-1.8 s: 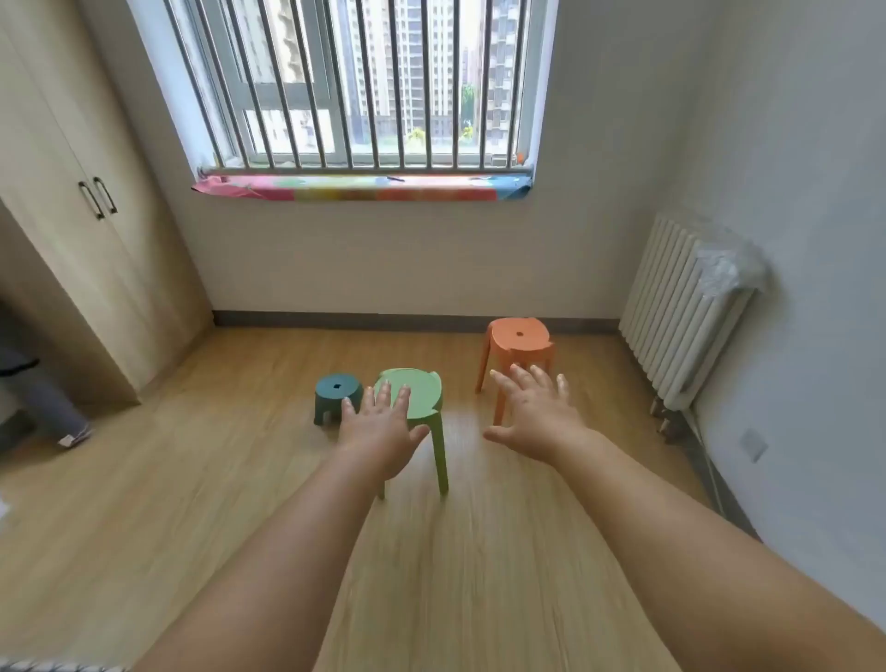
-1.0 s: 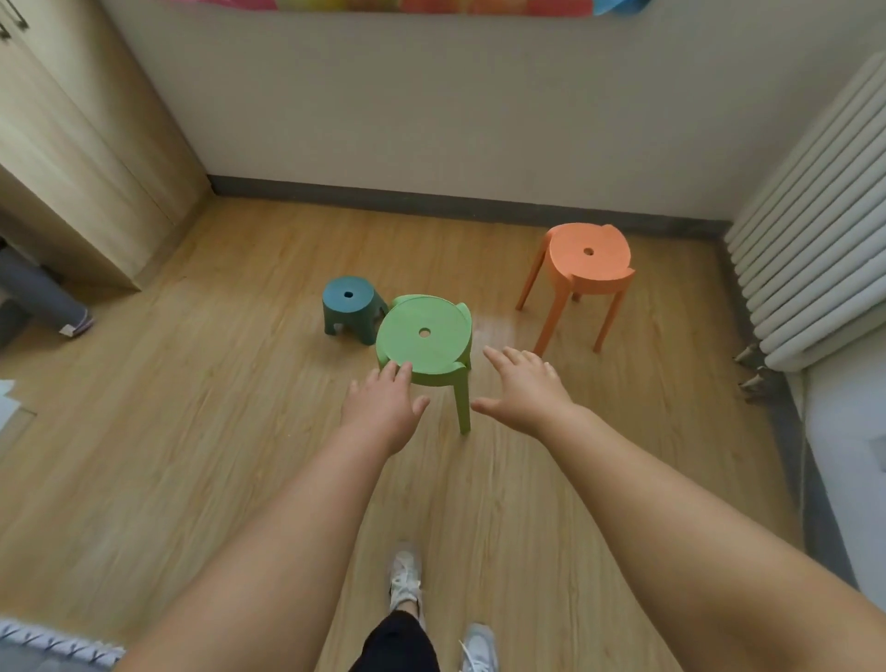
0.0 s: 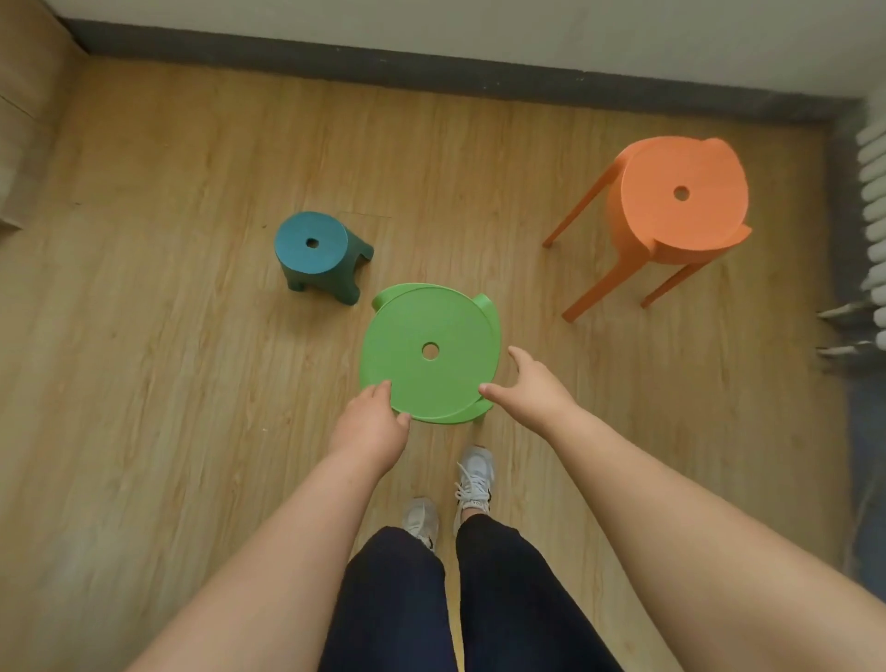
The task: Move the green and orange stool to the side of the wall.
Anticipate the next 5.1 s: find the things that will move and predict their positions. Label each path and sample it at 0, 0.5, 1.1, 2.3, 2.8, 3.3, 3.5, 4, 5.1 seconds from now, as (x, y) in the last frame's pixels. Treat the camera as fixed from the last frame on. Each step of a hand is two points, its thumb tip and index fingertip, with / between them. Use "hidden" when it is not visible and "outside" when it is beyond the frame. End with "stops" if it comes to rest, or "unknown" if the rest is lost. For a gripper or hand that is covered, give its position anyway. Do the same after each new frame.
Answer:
green plastic stool: (431, 353) (431, 353) (438, 362) (795, 564) outside outside outside outside (793, 497)
left hand: (406, 407)/(383, 372) (388, 363)/(366, 350) (394, 369)/(384, 366) (809, 557)/(790, 529) outside outside outside outside outside/(884, 440)
right hand: (479, 385)/(509, 345) (472, 357)/(504, 340) (467, 359)/(492, 361) outside/(872, 650) outside outside outside outside outside

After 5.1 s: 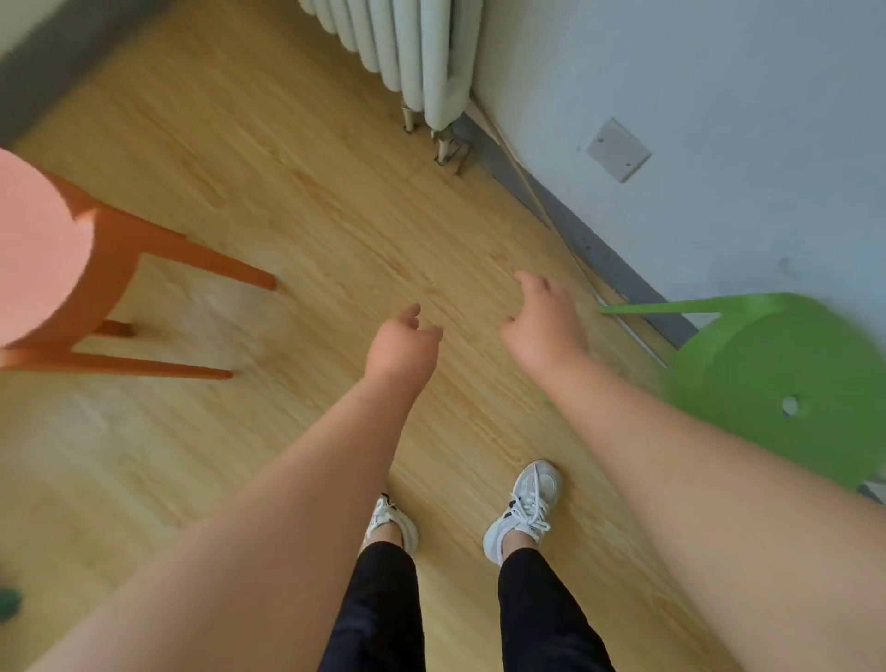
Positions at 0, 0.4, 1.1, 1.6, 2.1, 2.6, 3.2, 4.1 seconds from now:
orange plastic stool: (55, 270) (55, 270) (55, 270) (49, 269) (54, 258) (135, 242) (410, 406) outside
left hand: (432, 321)/(412, 300) (124, 316)/(107, 296) outside outside outside outside/(12, 279) (324, 396)/(321, 371) outside
right hand: (515, 317)/(521, 268) (236, 291)/(248, 239) outside/(25, 178) outside/(38, 186) (8, 213)/(63, 192) (124, 221)/(200, 213) (454, 438)/(492, 443) outside

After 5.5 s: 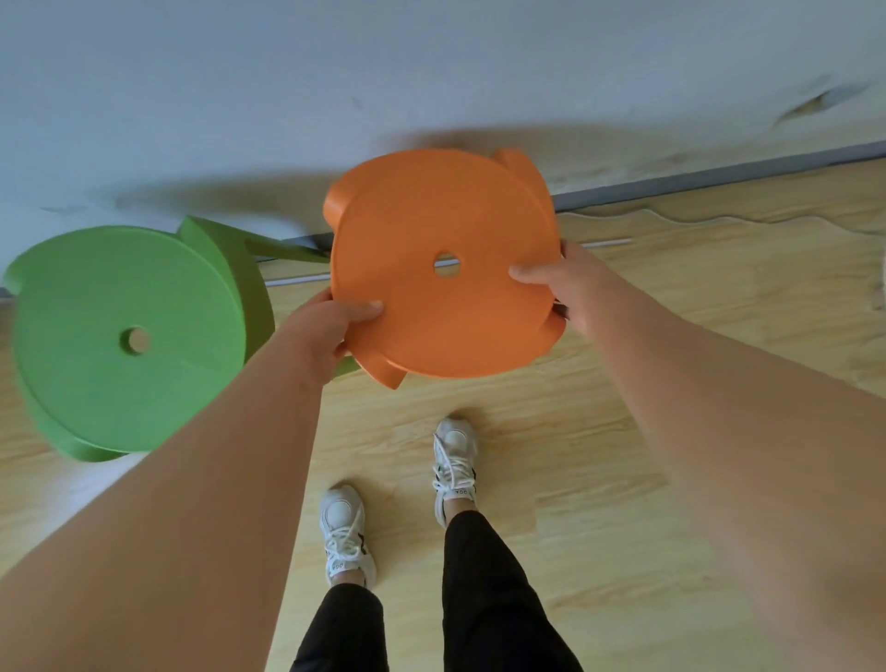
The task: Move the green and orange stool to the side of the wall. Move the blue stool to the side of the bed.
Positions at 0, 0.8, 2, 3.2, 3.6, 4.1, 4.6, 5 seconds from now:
orange plastic stool: (446, 263) (426, 294) hidden hidden hidden hidden hidden hidden
left hand: (384, 310)/(366, 290) (356, 327)/(315, 296) outside outside outside outside outside outside
right hand: (502, 270)/(533, 244) (490, 286)/(531, 248) outside outside outside outside outside outside

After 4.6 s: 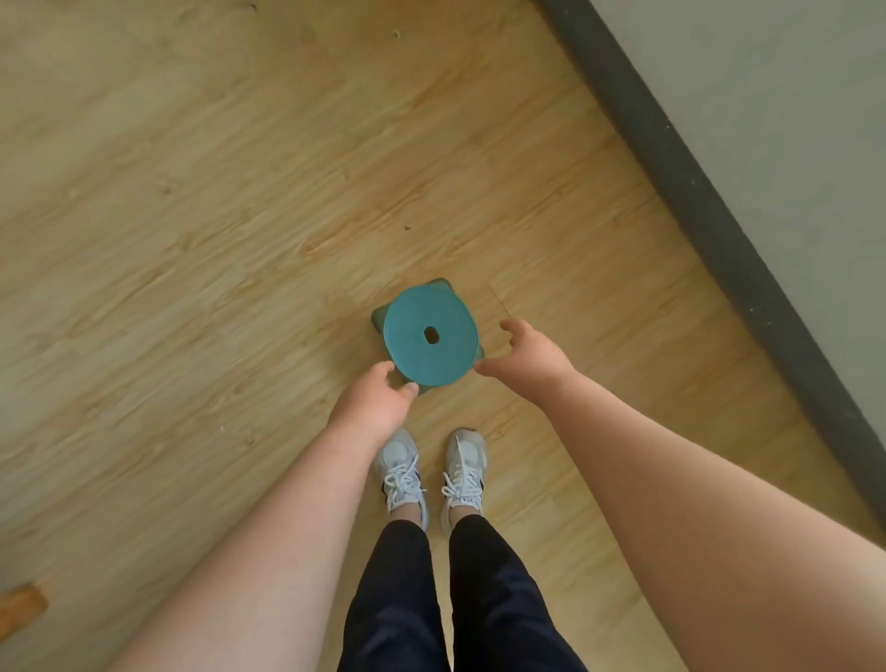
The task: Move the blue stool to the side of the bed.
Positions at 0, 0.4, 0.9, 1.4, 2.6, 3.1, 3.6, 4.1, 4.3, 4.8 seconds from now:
small teal-blue stool: (431, 334) (431, 334) (433, 341) (411, 345) outside outside outside (22, 322) (27, 324) (49, 334)
left hand: (412, 378)/(391, 359) (409, 343)/(382, 345) (418, 345)/(409, 348) (383, 349)/(373, 354) outside outside outside outside outside outside
right hand: (477, 363)/(503, 317) (450, 335)/(474, 306) (439, 336)/(453, 321) (415, 340)/(435, 319) outside outside outside outside outside outside

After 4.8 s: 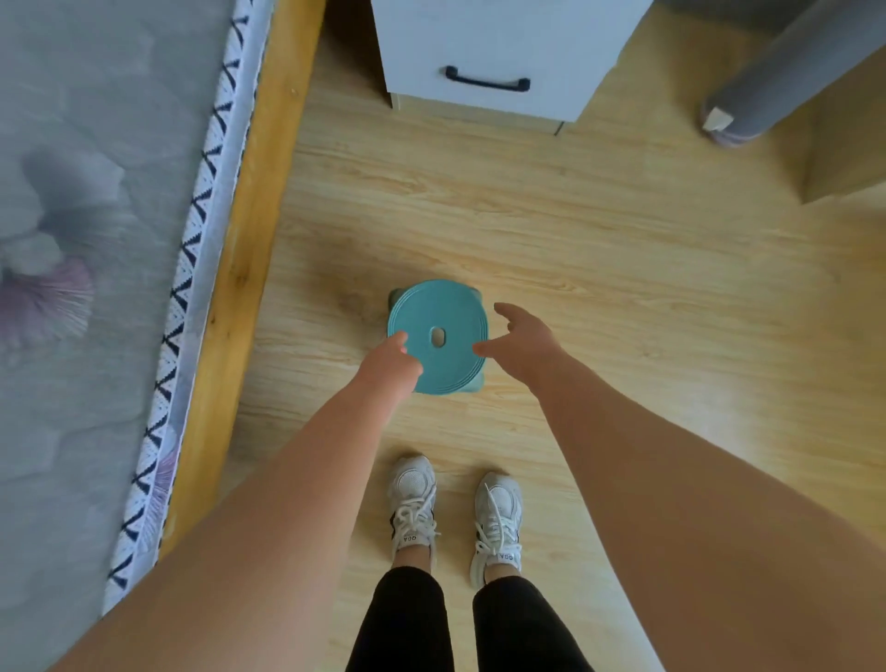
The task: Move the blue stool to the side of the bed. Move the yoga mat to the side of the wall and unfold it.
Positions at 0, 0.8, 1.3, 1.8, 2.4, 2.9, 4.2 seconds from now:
rolled gray and pink yoga mat: (803, 67) (803, 67) (803, 67) (803, 67) (803, 67) outside (873, 120)
left hand: (411, 367)/(408, 332) outside outside unknown
right hand: (474, 346)/(495, 301) outside unknown

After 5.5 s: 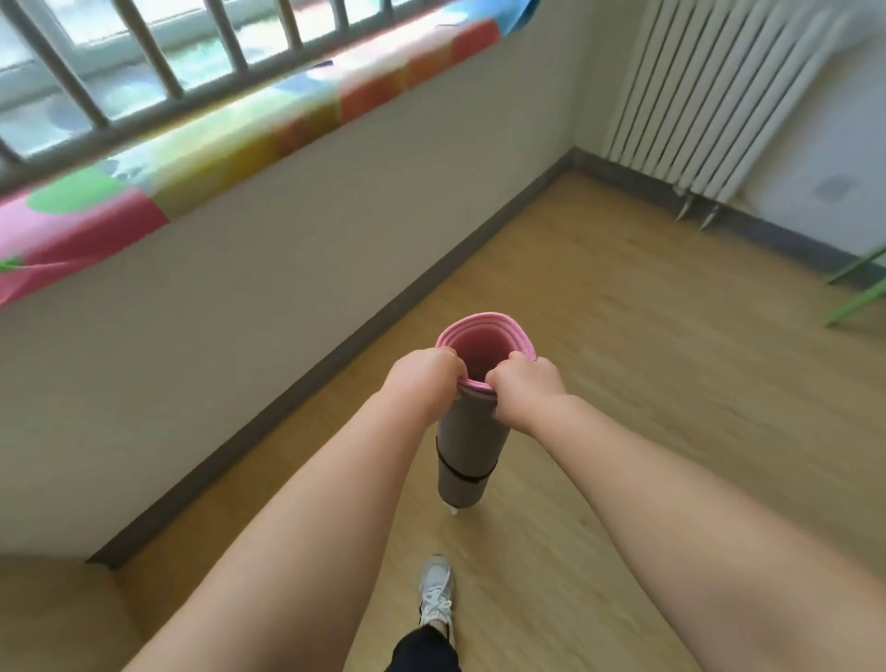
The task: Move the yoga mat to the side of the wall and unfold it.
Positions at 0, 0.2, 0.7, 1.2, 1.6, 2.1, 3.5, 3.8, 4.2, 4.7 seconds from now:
rolled gray and pink yoga mat: (472, 430) (488, 402) (552, 333) (590, 244) (621, 194) (648, 160) (626, 245) (621, 253) stops
left hand: (451, 386)/(459, 380) (471, 326)/(482, 330) (567, 225)/(576, 235) (604, 146)/(619, 151) (646, 99)/(669, 99) (672, 82)/(689, 75) (674, 256)/(688, 253) (666, 271)/(678, 269) (654, 264)/(664, 262) (621, 245)/(628, 243)
right hand: (501, 399)/(493, 396) (506, 364)/(509, 350) (594, 266)/(605, 255) (627, 173)/(633, 172) (648, 131)/(658, 132) (673, 101)/(674, 106) (711, 268)/(716, 272) (707, 282)/(710, 284) (695, 269)/(701, 271) (647, 247)/(650, 245)

